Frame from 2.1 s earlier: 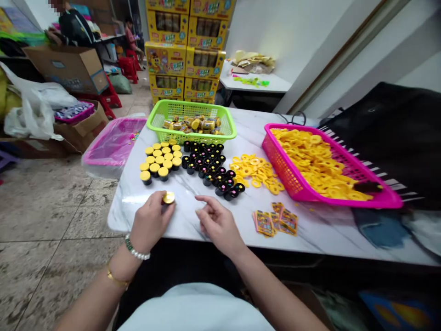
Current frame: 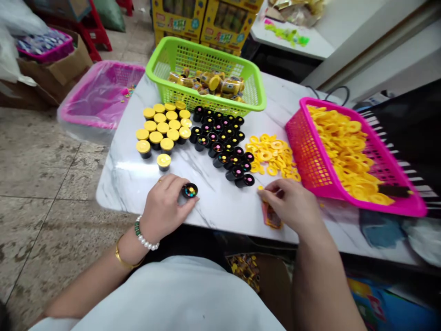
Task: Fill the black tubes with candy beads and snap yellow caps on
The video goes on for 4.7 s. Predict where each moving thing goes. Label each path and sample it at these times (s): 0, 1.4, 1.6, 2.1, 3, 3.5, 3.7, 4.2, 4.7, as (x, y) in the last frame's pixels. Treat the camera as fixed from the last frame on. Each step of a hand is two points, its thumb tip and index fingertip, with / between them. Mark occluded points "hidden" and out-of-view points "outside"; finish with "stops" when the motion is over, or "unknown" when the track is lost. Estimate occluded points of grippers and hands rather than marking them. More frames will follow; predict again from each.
black tube: (189, 191) (186, 192) (186, 191) (187, 190) (190, 193) (192, 194) (192, 195) (185, 180) (174, 153)
yellow cap: (261, 189) (192, 189) (190, 188) (190, 188) (193, 185) (194, 192) (192, 192) (187, 175) (174, 148)
small colorful printed packet: (271, 216) (198, 221) (200, 217) (303, 212) hidden hidden hidden hidden hidden
left hand: (194, 195)/(190, 186) (193, 193)/(195, 190) (195, 192)/(195, 187) (196, 194)/(192, 185) (191, 184)/(191, 202) (193, 199)/(195, 194) (193, 198)/(197, 193) (183, 198)/(180, 183) (175, 177)/(162, 160)
right hand: (261, 190)/(267, 195) (200, 224)/(201, 202) (212, 229)/(202, 222) (280, 228)/(289, 215) (189, 185)/(197, 186) (198, 182)/(198, 184) (183, 191)/(193, 188) (177, 171)/(186, 173) (203, 175)/(205, 180)

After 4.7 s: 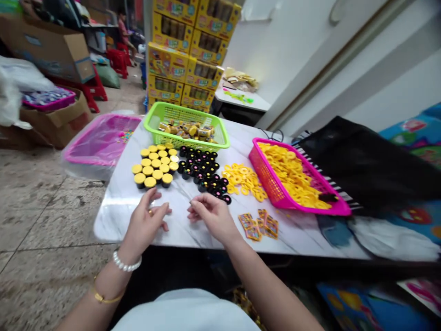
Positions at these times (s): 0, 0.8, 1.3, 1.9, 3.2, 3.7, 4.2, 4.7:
black tube: (226, 199) (226, 199) (228, 201) (192, 215) (192, 220) stops
yellow cap: hidden hidden (256, 198) (210, 217) (193, 216) stops
left hand: (171, 201)/(159, 188) (222, 211)/(223, 198) (230, 206)/(230, 205) (196, 221)/(194, 209) (195, 208)/(195, 225) (193, 216)/(195, 213) (199, 223)/(197, 220) (194, 224)/(195, 209)
right hand: (193, 197)/(195, 202) (240, 194)/(241, 188) (253, 197)/(259, 196) (211, 215)/(209, 212) (193, 212)/(194, 211) (192, 218)/(195, 204) (195, 217)/(190, 206) (187, 212)/(187, 205)

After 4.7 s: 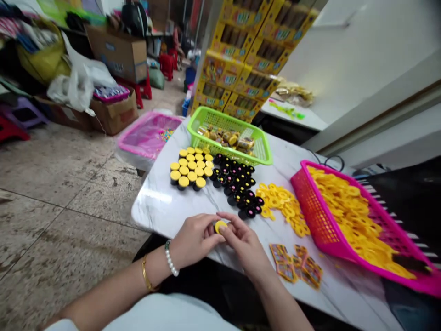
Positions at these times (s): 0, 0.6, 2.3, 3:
black tube: (216, 228) (190, 192) stops
yellow cap: (220, 226) (191, 189) stops
black tube: hidden (249, 211) (226, 222) (213, 223)
left hand: (220, 233)/(224, 218) (189, 194)/(189, 187) (225, 227)/(226, 220) (217, 229)/(213, 219)
right hand: (217, 219)/(215, 211) (192, 184)/(200, 177) unknown

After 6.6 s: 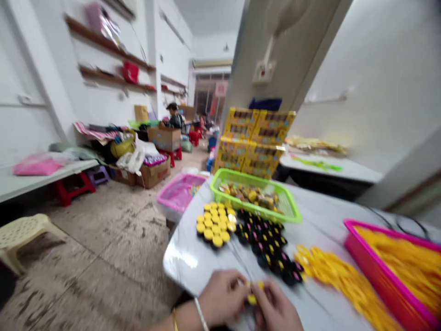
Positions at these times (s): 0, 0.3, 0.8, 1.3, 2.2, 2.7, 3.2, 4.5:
black tube: (248, 296) (242, 298) (245, 300) (246, 302) (246, 296) (245, 297) (244, 297) (195, 234)
yellow cap: (253, 294) (248, 297) (250, 296) (251, 299) (250, 291) (249, 293) (249, 296) (195, 230)
left hand: (248, 287)/(251, 293) (251, 306)/(249, 289) (255, 316)/(246, 300) (254, 314)/(245, 300) (252, 302)/(253, 290) unknown
right hand: (252, 274)/(253, 285) (250, 283)/(255, 292) (252, 281)/(263, 300) (252, 284)/(264, 303) (256, 288)/(259, 306) (250, 235)/(252, 223) (244, 288)/(247, 292) (218, 232)/(221, 233)

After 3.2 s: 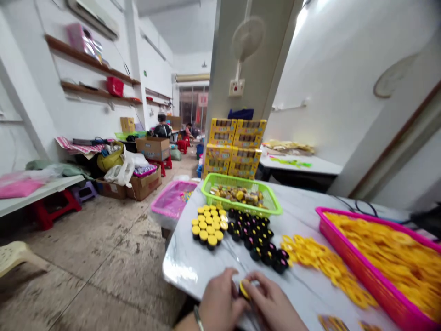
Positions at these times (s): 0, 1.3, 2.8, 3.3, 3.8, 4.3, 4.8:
black tube: (241, 291) (191, 238) stops
yellow cap: (245, 289) (191, 234) stops
black tube: hidden (279, 265) (251, 282) (246, 286) (244, 290) stops
yellow cap: hidden hidden hidden (260, 285) (248, 284) (249, 282) (247, 289)
left hand: (245, 306)/(241, 282) (192, 193)/(202, 198) (252, 292)/(254, 277) (249, 297)/(249, 283) (253, 300)/(252, 289) (250, 280)/(252, 292) (250, 304)/(254, 296)
right hand: (240, 281)/(244, 286) (213, 233)/(216, 234) (304, 262)/(302, 255) (263, 293)/(251, 288) (245, 277)/(249, 281) (246, 274)/(250, 281) (246, 277)/(258, 288)

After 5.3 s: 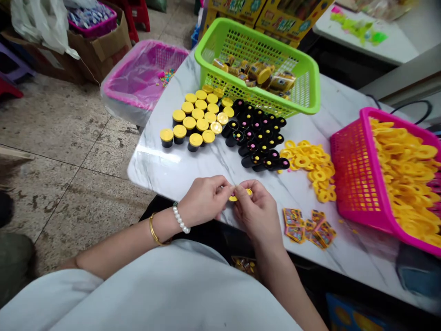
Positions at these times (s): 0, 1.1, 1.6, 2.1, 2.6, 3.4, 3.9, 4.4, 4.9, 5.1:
black tube: (167, 140) (167, 140) (167, 140) (167, 140) (165, 124) stops
yellow cap: (166, 135) (166, 135) (166, 135) (166, 135) (165, 119) stops
black tube: hidden (231, 197) (215, 196) (197, 182) (187, 147) stops
yellow cap: (233, 196) (235, 194) (221, 195) (203, 181) (187, 141) stops
black tube: hidden hidden hidden hidden hidden (253, 158) (221, 176) (221, 182) (218, 185) (220, 187)
yellow cap: hidden hidden hidden hidden hidden (265, 193) (231, 218) (239, 192) (226, 184) (227, 186)
left hand: (234, 187)/(231, 199) (235, 204)/(236, 197) (227, 205)/(220, 198) (205, 189)/(206, 179) (190, 151)/(177, 148) (250, 175)/(251, 162) (221, 181)/(222, 178) (221, 188)/(222, 177) (224, 192)/(223, 186) (229, 183)/(224, 191)
right hand: (235, 183)/(239, 190) (230, 190)/(229, 185) (221, 195)/(224, 195) (203, 176)/(212, 177) (195, 165)/(203, 168) (256, 206)/(263, 194) (240, 218)/(233, 226) (241, 191)/(242, 180) (225, 175)/(231, 178) (225, 174)/(231, 180)

